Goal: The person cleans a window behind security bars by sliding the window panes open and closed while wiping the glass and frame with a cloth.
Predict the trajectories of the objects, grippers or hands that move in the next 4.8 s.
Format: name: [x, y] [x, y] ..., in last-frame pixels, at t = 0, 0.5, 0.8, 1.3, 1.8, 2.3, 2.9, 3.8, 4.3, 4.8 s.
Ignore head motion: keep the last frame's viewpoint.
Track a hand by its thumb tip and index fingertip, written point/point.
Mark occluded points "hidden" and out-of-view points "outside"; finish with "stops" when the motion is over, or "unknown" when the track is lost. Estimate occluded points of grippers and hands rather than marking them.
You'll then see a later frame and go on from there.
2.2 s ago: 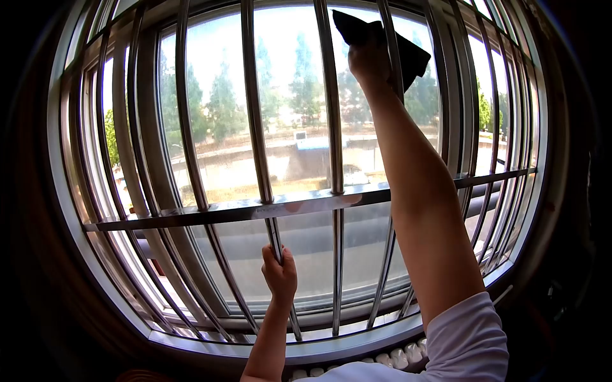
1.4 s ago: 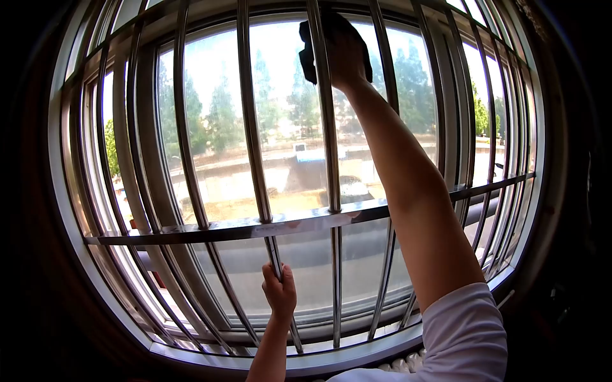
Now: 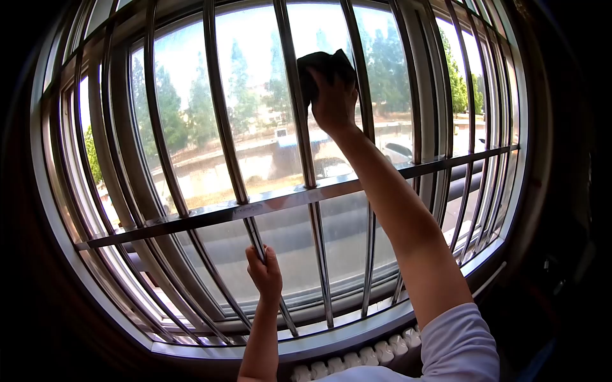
dark brown cloth: [325, 73] [357, 124] [383, 97] [390, 69] [369, 86] [348, 91] [374, 133] [424, 224] [402, 148] [390, 131]
right hand: [312, 89]/[312, 64] [376, 145]/[361, 121] [377, 107]/[378, 84] [390, 72]/[403, 61] [366, 87]/[367, 72] [353, 90]/[353, 83] [376, 127]/[375, 123] [418, 237]/[419, 218] [387, 158]/[400, 138] [371, 142]/[381, 124]

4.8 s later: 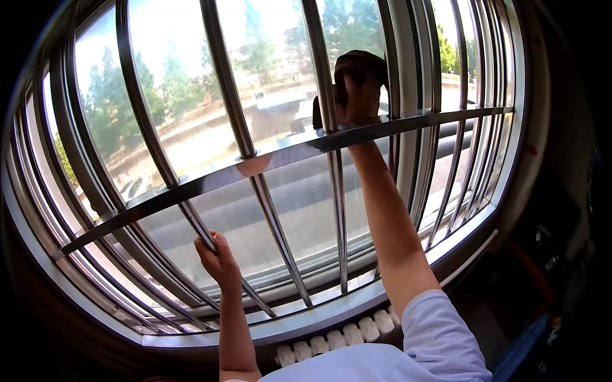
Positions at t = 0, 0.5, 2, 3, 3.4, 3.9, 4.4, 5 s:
dark brown cloth: [356, 78] [357, 79] [271, 116] [343, 188] [345, 173] [288, 181] [288, 185] [315, 218]
right hand: [332, 93]/[344, 70] [332, 95]/[349, 68] [268, 138]/[263, 123] [328, 204]/[329, 186] [333, 184]/[332, 172] [293, 206]/[285, 200] [296, 208]/[289, 202] [319, 229]/[314, 221]

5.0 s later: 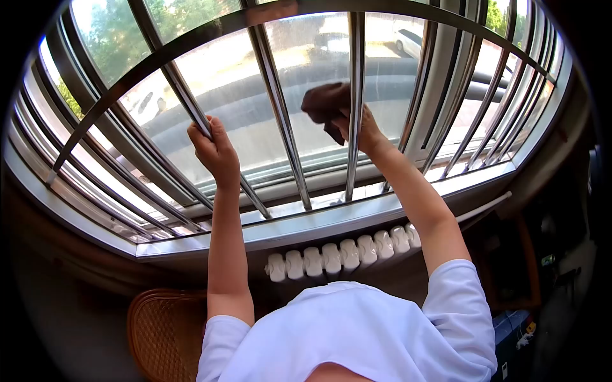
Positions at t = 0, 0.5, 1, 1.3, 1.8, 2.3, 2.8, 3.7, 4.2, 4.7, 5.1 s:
dark brown cloth: [328, 105] [383, 138] [387, 162] [435, 117] [426, 130] [430, 98] [428, 101] [462, 167] [503, 156] [525, 123] outside
sliding glass window pane: [268, 43] [268, 43] [268, 43] [268, 43] [268, 43] [268, 43] [268, 43] [268, 43] outside outside outside
left hand: [214, 119]/[212, 123] [215, 119]/[213, 125] [216, 122]/[214, 126] [216, 122]/[214, 126] [214, 128]/[213, 131] [215, 128]/[213, 130] [216, 129]/[214, 131] [393, 200]/[399, 173] [455, 111]/[441, 83] [457, 113]/[456, 88] [463, 109]/[457, 113]
right hand: [332, 119]/[327, 108] [371, 141]/[380, 130] [383, 170]/[388, 159] [419, 125]/[425, 108] [412, 139]/[424, 122] [414, 111]/[419, 91] [412, 115]/[415, 94] [464, 166]/[465, 156] [499, 159]/[505, 150] [521, 127]/[529, 119] [490, 12]/outside

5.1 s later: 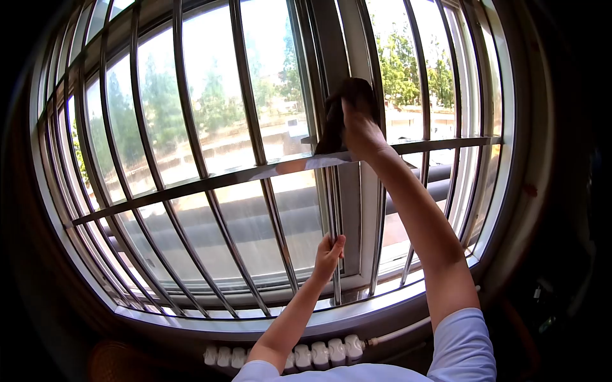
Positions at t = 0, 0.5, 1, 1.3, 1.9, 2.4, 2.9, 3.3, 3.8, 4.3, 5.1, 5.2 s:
dark brown cloth: [346, 107] [316, 25] [320, 28] [349, 97] outside [349, 109] [318, 20] [327, 24] [352, 125] [419, 200] [399, 181] [397, 182]
white-framed sliding window sash: [369, 181] [369, 181] [369, 181] [369, 181] [369, 181] [369, 181] [369, 181] [369, 181] [369, 181] [369, 163] [356, 143] [358, 144]
left hand: [344, 237]/[343, 240] [346, 240]/[340, 249] [346, 242]/[341, 250] [344, 242]/[339, 249] [346, 246]/[341, 250] [344, 242]/[338, 249] [346, 246]/[340, 251] [345, 244]/[339, 250] [341, 244]/[336, 240] [378, 219]/[384, 201] [367, 219]/[372, 200] [365, 218]/[372, 200]
right hand: [350, 125]/[346, 93] [304, 26]/[313, 13] [311, 31]/[321, 18] [335, 117]/[329, 84] [297, 14]/outside [335, 136]/[336, 99] [306, 29]/[313, 9] [318, 39]/[322, 18] [365, 126]/[356, 110] [426, 190]/[418, 185] [402, 179]/[397, 168] [398, 178]/[393, 167]

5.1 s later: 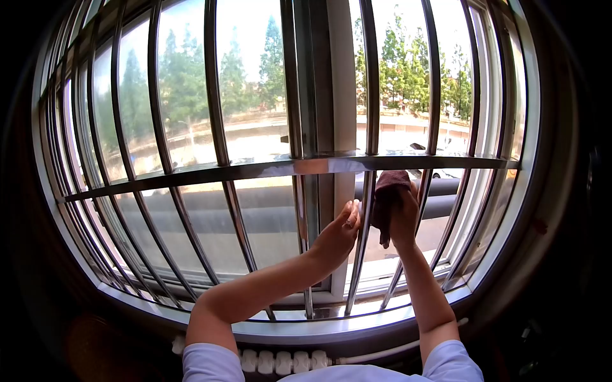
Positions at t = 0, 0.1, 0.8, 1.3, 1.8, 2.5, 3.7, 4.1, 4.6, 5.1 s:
dark brown cloth: [390, 199] [387, 199] [375, 219] [371, 211] [369, 218] [387, 139] [298, 92] [292, 106] [292, 94] [325, 79]
sliding glass window pane: [201, 148] [201, 148] [201, 148] [207, 147] [206, 145] [181, 151] [179, 160] stops
white-framed sliding window sash: [344, 148] [346, 149] [352, 150] [338, 148] [332, 147] stops
left hand: [347, 237]/[356, 216] [345, 235]/[355, 216] [352, 226]/[363, 214] [344, 234]/[352, 219] [324, 232]/[321, 223] [318, 245]/[310, 244] [286, 236]/[268, 214] [277, 238]/[257, 217] stops
right hand: [394, 197]/[389, 183] [390, 195]/[384, 181] [378, 191]/[366, 184] [370, 189]/[358, 192] [382, 197]/[371, 191] [375, 144]/[384, 112] [318, 64]/[298, 69] [309, 73]/[290, 81] [299, 60]/[285, 66] [329, 45]/[321, 41]

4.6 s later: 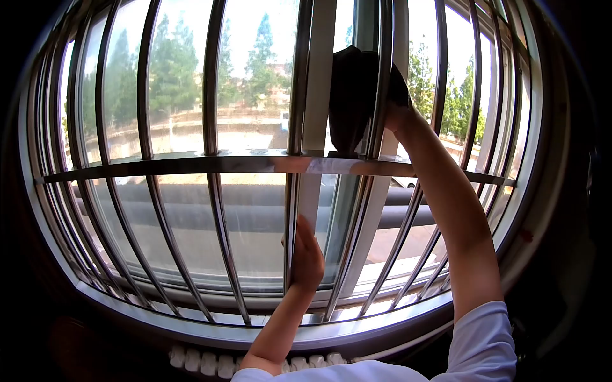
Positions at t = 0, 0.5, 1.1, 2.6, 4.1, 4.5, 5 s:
dark brown cloth: [361, 94] [407, 89] outside [479, 185] [412, 77] [408, 26] [385, 14]
sliding glass window pane: [196, 143] [196, 143] [196, 143] [231, 135] [236, 133] stops
white-framed sliding window sash: [386, 153] [386, 153] [386, 153] [386, 153] [422, 180] stops
left hand: [311, 239]/[299, 218] [314, 240]/[299, 217] [311, 249]/[297, 224] [355, 252]/[358, 221] [397, 249]/[402, 218] [398, 252]/[405, 220] [396, 254]/[404, 223]
right hand: [377, 63]/[360, 64] [422, 62]/[410, 54] outside [481, 168]/[487, 142] [389, 72]/[406, 42] [378, 16]/outside [363, 3]/outside

